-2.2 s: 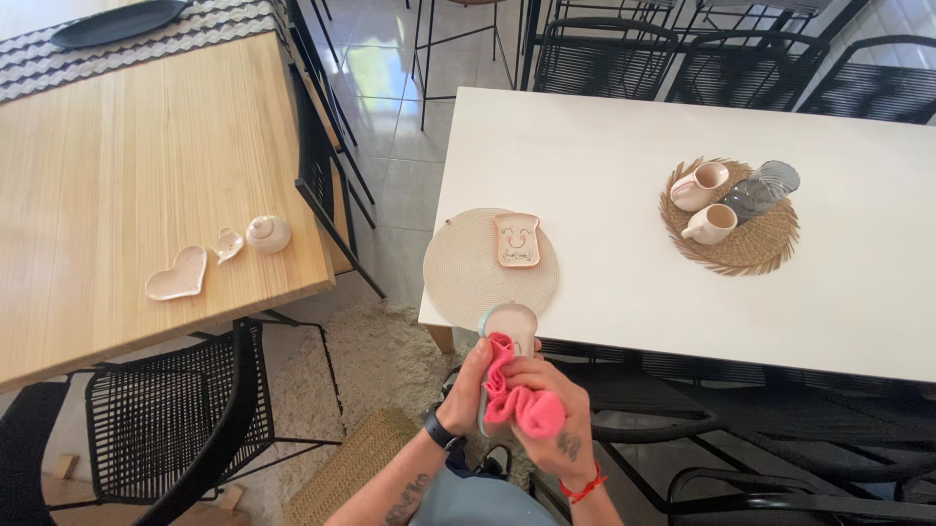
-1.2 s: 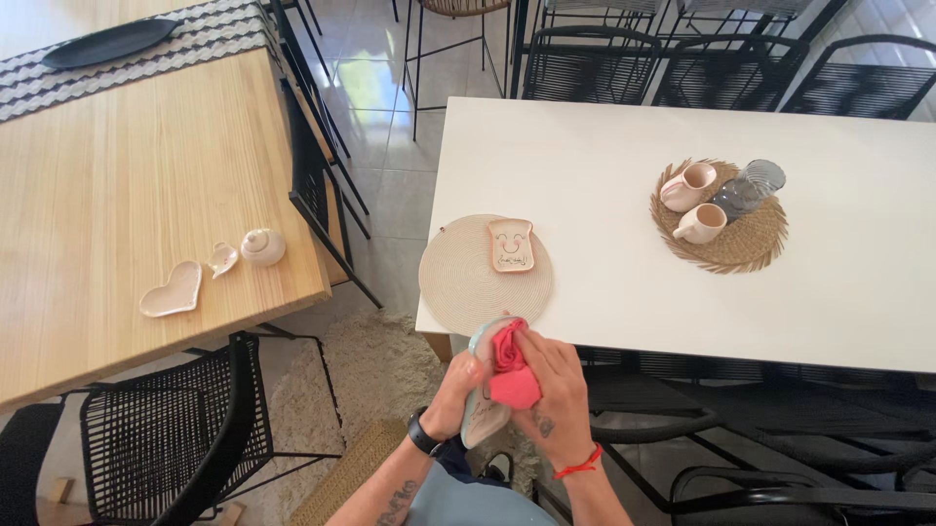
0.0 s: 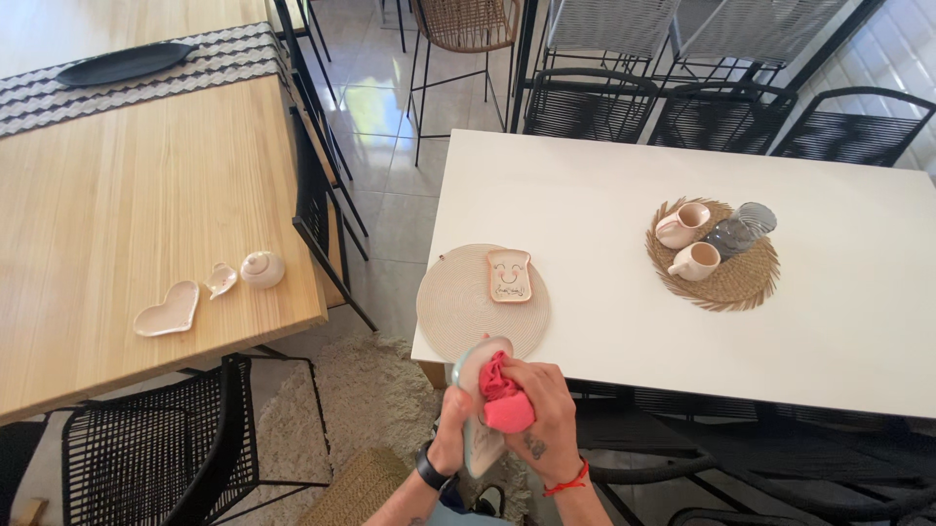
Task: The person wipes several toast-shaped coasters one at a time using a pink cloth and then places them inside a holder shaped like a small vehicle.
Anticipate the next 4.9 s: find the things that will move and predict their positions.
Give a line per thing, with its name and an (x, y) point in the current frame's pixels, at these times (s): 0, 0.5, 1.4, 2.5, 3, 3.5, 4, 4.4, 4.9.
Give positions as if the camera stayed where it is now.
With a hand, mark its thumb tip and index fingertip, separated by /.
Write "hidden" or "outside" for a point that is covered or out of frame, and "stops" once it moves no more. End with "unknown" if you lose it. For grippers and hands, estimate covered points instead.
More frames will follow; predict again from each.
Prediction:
pink cloth: (503, 397) (509, 425) (543, 416) (543, 388) (486, 418) (511, 399) (522, 372) (531, 408) (560, 395)
blue-rimmed toast-shaped coaster: (481, 405) (491, 383) (506, 397) (484, 401) (472, 402) (476, 422) (483, 416) (489, 361) (497, 404)
left hand: (459, 393)/(505, 352) (465, 379)/(514, 358) (501, 391)/(498, 333) (469, 408)/(503, 363) (472, 393)/(508, 369) (500, 421)/(506, 406) (495, 427)/(512, 354) (490, 365)/(460, 318) (489, 411)/(515, 388)
right hand: (488, 401)/(501, 370) (484, 422)/(491, 400) (557, 430)/(520, 382) (517, 382)/(524, 375) (481, 408)/(487, 381) (491, 382)/(486, 366) (507, 367)/(505, 352) (486, 411)/(504, 384) (524, 396)/(547, 398)

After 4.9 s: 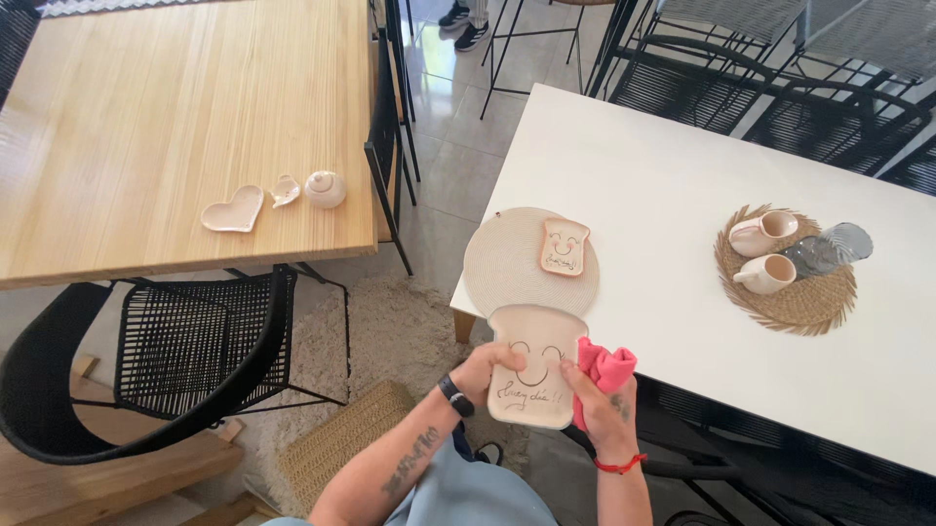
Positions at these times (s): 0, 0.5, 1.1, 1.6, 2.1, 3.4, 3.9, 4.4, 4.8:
pink cloth: (603, 371) (542, 366) (561, 352) (571, 362) (544, 390) (536, 371) (537, 374) (570, 394) (548, 407)
blue-rimmed toast-shaped coaster: (534, 365) (536, 343) (537, 381) (537, 393) (530, 396) (515, 382) (512, 340) (490, 263) (505, 250)
left hand: (525, 369)/(553, 355) (526, 341)/(569, 327) (506, 337)/(574, 332) (527, 356)/(571, 330) (535, 369)/(573, 344) (499, 338)/(541, 348) (519, 327)/(537, 316) (486, 257)/(484, 248) (501, 244)/(496, 239)
right hand: (565, 363)/(588, 370) (531, 375)/(552, 344) (537, 377)/(552, 334) (551, 364)/(566, 352) (527, 395)/(538, 361) (524, 394)/(530, 357) (535, 388)/(531, 368) (560, 406)/(564, 388) (540, 418)/(549, 398)

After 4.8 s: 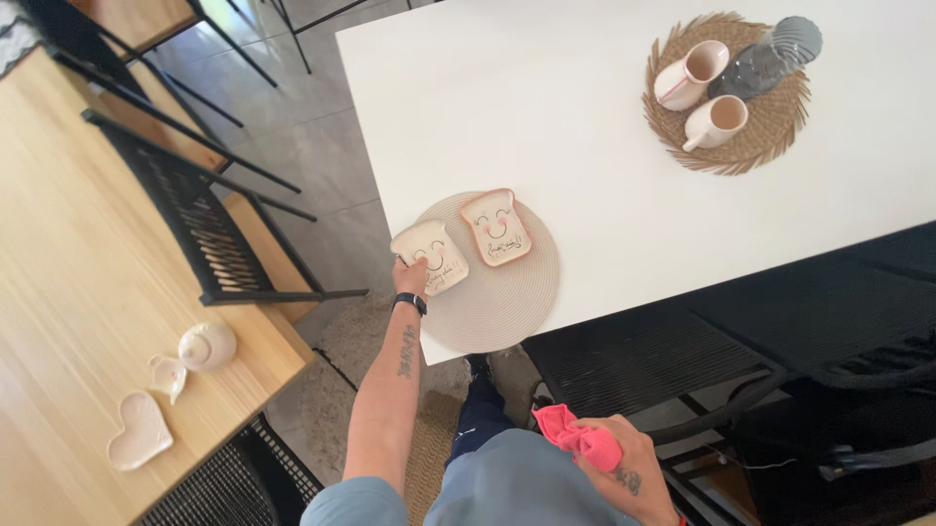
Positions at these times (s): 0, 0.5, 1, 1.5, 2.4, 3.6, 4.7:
pink cloth: (578, 437) (569, 442) (579, 445) (600, 461) outside outside outside
left hand: (423, 255)/(415, 247) (430, 247)/(420, 242) (421, 255)/(409, 245) (464, 291)/(442, 269) outside outside outside/(702, 448)
right hand: (577, 455)/(573, 426) (565, 458)/(562, 433) (577, 463)/(573, 440) (604, 474)/(603, 431) outside outside outside/(711, 501)

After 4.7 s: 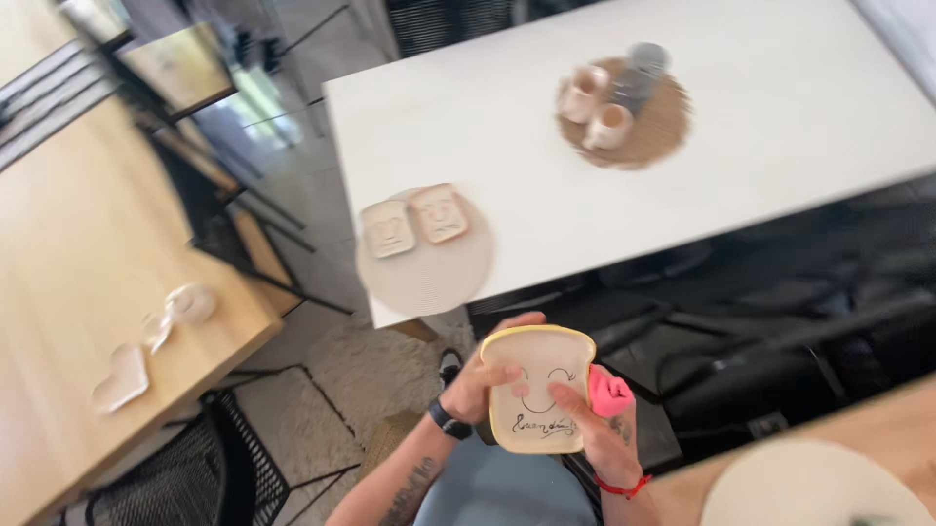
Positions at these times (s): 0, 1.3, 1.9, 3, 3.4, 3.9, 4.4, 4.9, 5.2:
pink cloth: (610, 392) (443, 349) (437, 354) (428, 373) (432, 331) (449, 357) (438, 342) (447, 314) (447, 312)
yellow-rimmed toast-shaped coaster: (538, 389) (434, 369) (437, 375) (439, 364) (428, 365) (402, 327) (440, 330) stops
left hand: (521, 373)/(540, 322) (417, 346)/(467, 316) (401, 341)/(457, 319) (392, 342)/(446, 314) (394, 349)/(440, 312) (360, 321)/(425, 281) (403, 313)/(455, 284) stops
right hand: (552, 387)/(556, 375) (435, 366)/(432, 328) (437, 385)/(422, 333) (418, 417)/(411, 348) (424, 373)/(420, 312) (445, 385)/(435, 370) (425, 375)/(427, 327) (445, 340)/(433, 293) (446, 343)/(430, 298)

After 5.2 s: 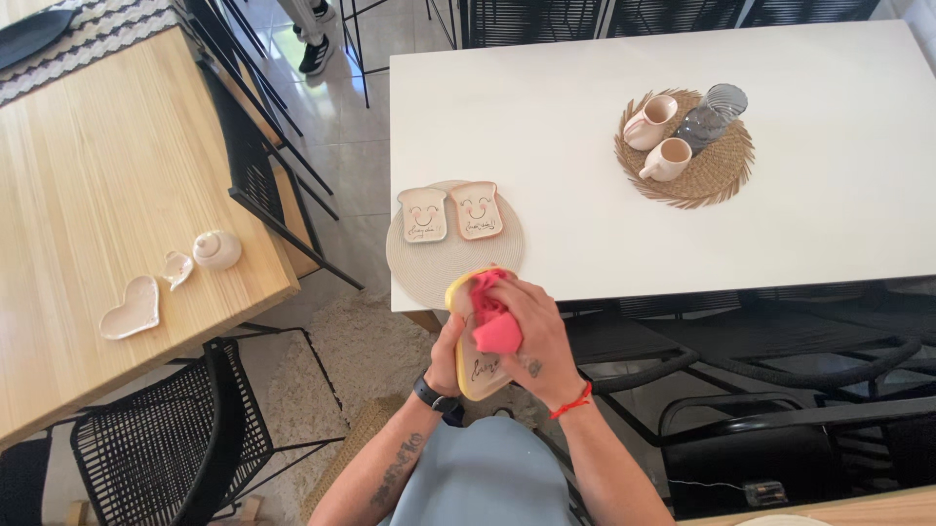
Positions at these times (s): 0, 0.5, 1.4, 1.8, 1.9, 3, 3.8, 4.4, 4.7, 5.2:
pink cloth: (493, 313) (485, 366) (524, 361) (552, 349) (554, 347) (482, 319) (510, 342) (476, 370) (471, 347) (497, 368)
yellow-rimmed toast-shaped coaster: (478, 335) (462, 313) (485, 321) (486, 347) (487, 348) (473, 325) (446, 286) (445, 297) (468, 299) (481, 326)
left hand: (455, 304)/(504, 283) (428, 303)/(485, 275) (467, 300)/(456, 262) (475, 344)/(499, 316) (474, 346)/(500, 316) (493, 341)/(498, 331) (416, 260)/(438, 252) (420, 301)/(474, 263) (441, 301)/(487, 273) (483, 327)/(499, 301)
right hand: (486, 343)/(479, 296) (482, 381)/(471, 358) (488, 366)/(493, 346) (516, 366)/(502, 335) (518, 360)/(511, 340) (464, 310)/(464, 287) (468, 351)/(483, 317) (470, 394)/(454, 353) (477, 368)/(448, 326) (504, 378)/(496, 369)

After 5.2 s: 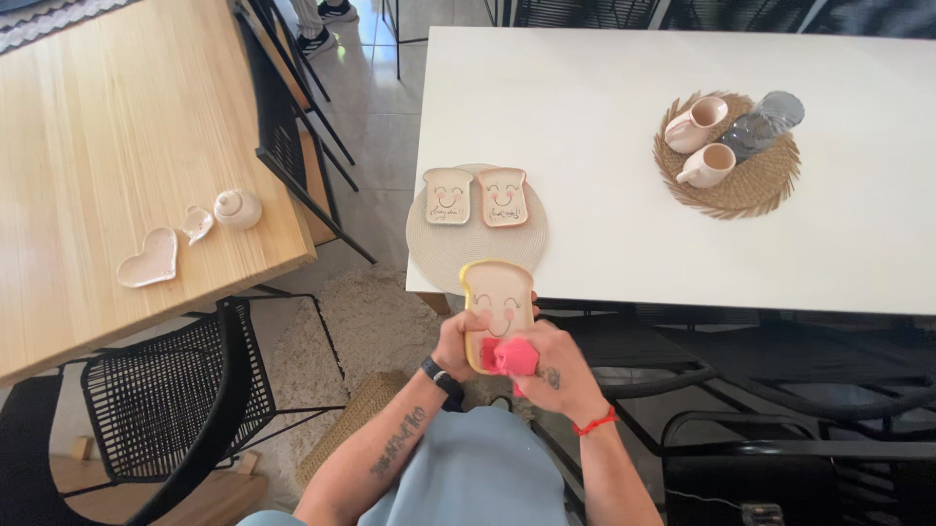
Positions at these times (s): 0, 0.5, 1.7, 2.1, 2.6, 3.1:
pink cloth: (510, 358) (543, 380) (505, 365) (503, 367) (505, 371) (529, 357)
yellow-rimmed toast-shaped coaster: (499, 314) (443, 299) (442, 276) (442, 273) (442, 272) (462, 246)
left hand: (500, 316)/(519, 290) (432, 287)/(433, 284) (422, 262)/(420, 266) (421, 259)/(415, 253) (422, 256)/(415, 252) (473, 254)/(468, 239)
right hand: (516, 369)/(509, 359) (520, 364)/(557, 389) (486, 357)/(506, 377) (488, 358)/(504, 379) (489, 362)/(508, 382) (526, 339)/(535, 343)

